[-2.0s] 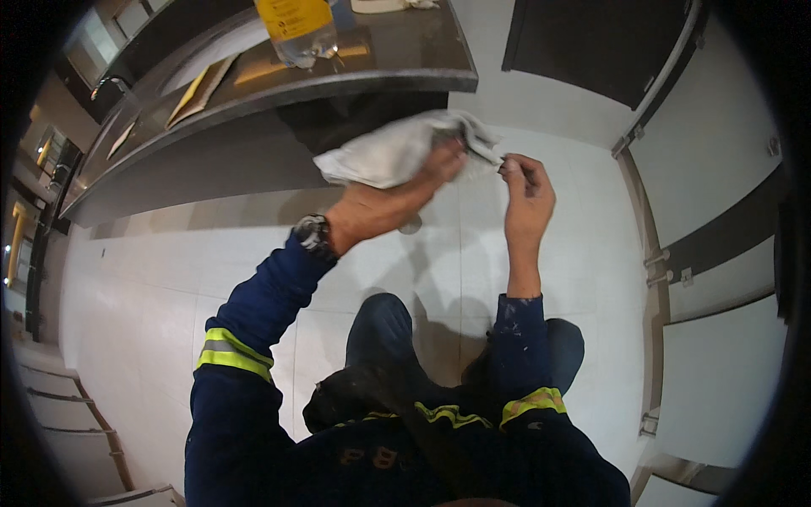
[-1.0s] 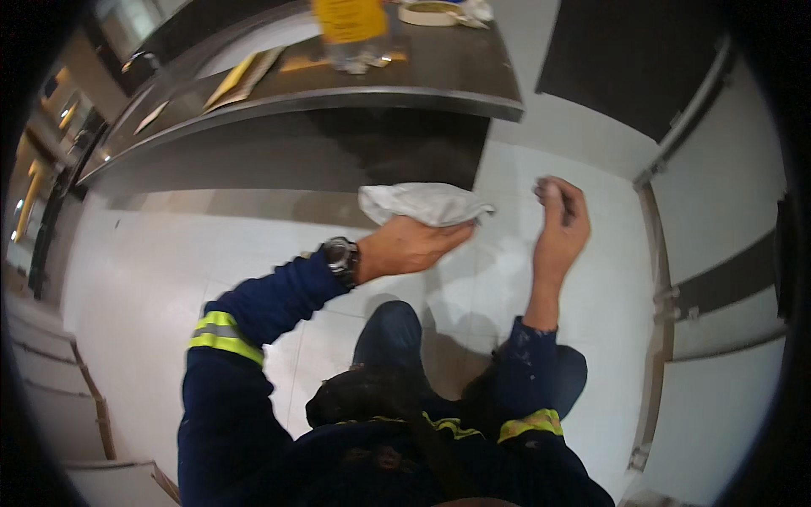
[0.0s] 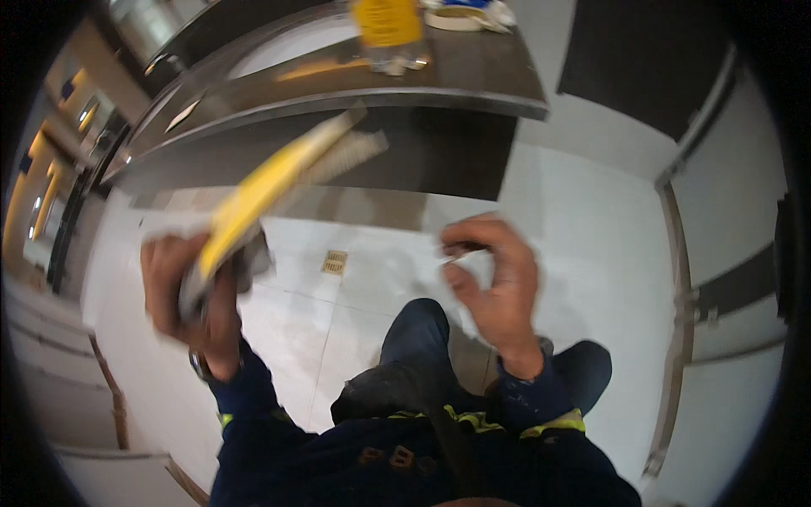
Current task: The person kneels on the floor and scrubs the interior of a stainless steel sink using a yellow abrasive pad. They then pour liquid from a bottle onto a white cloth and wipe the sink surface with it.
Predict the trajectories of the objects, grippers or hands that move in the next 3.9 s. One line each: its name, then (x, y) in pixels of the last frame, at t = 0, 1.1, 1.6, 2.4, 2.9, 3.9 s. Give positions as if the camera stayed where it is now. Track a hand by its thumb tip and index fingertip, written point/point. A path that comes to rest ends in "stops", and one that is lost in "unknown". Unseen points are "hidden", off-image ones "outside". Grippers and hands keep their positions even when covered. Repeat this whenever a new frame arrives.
white cloth: (241, 264) (234, 71) (232, 77) (235, 70) (247, 74) (238, 72)
yellow sandpaper sheet: (281, 177) (465, 201) (474, 198) (467, 200) (466, 147) (474, 138)
left hand: (231, 251)/(204, 232) (220, 37)/(211, 32) (231, 36)/(222, 35) (241, 38)/(232, 36) stops
right hand: (431, 274)/(439, 235) (490, 176)/(494, 166) (488, 170)/(492, 154) (481, 192)/(498, 169) (491, 124)/(519, 90) (488, 123)/(536, 93)

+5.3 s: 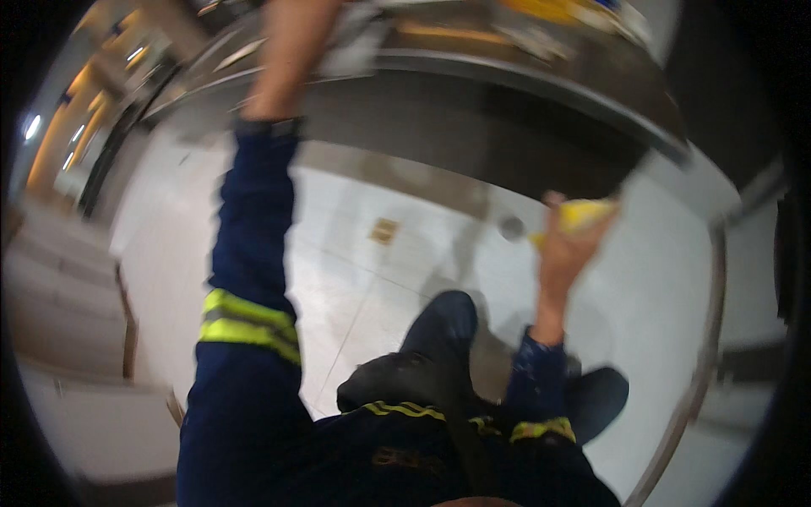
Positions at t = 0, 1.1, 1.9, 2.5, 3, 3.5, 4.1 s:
white cloth: (352, 46) (322, 6) (319, 14) stops
yellow sandpaper sheet: (580, 215) (539, 263) (606, 226) (608, 200) (638, 163) (628, 179) (647, 227)
right hand: (551, 196)/(614, 188) (535, 255)/(567, 235) (591, 214)/(606, 200) (591, 197)/(606, 183) (627, 151)/(629, 132) (610, 169)/(622, 150) (637, 220)/(646, 207)

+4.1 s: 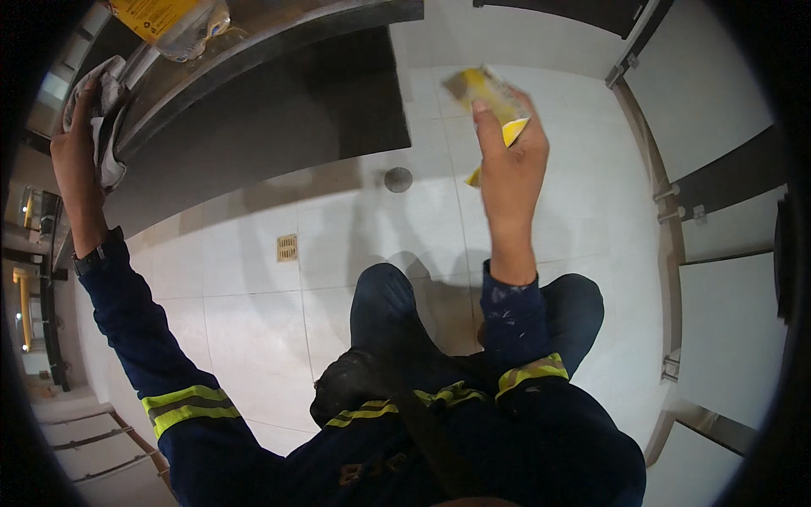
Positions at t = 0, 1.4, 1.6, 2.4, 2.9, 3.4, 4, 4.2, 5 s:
white cloth: (106, 119) (103, 113) (104, 114) (108, 112) (107, 121) (106, 131) (114, 120) (113, 117) (103, 224)
yellow sandpaper sheet: (489, 112) (374, 79) (406, 152) (445, 130) (433, 84) (423, 116) (427, 115) (403, 45) (490, 154)
right hand: (468, 111)/(480, 91) (381, 144)/(412, 78) (411, 179)/(420, 131) (416, 130)/(441, 119) (397, 104)/(436, 82) (395, 122)/(429, 93) (398, 119)/(428, 86) (381, 64)/(414, 28) (485, 130)/(485, 131)

